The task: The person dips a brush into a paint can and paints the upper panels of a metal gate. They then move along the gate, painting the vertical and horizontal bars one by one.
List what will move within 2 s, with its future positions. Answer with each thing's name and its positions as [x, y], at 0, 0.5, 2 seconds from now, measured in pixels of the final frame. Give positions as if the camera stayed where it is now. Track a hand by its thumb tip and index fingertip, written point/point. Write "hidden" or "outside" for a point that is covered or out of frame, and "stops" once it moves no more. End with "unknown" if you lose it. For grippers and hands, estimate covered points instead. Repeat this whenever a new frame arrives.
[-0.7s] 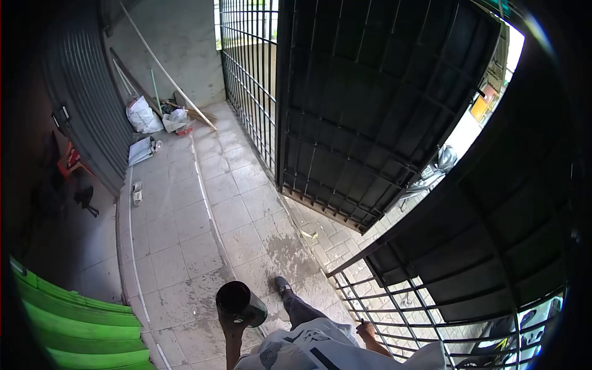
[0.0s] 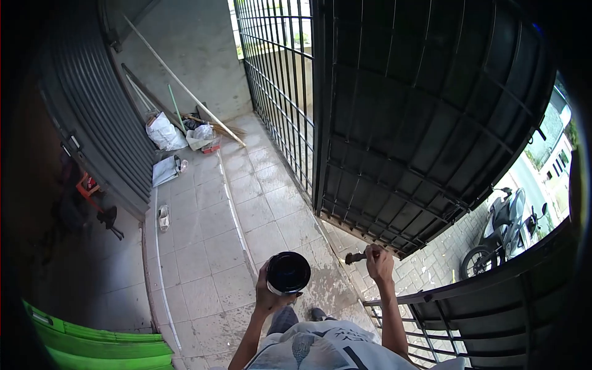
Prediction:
can of black paint: [288, 274] [319, 272] outside
black paintbrush: [360, 256] [379, 306] outside
left hand: [299, 295]/[274, 261] [306, 292]/[321, 257] outside
right hand: [369, 247]/[369, 250] [387, 324]/[384, 318] [259, 369]/[261, 368]

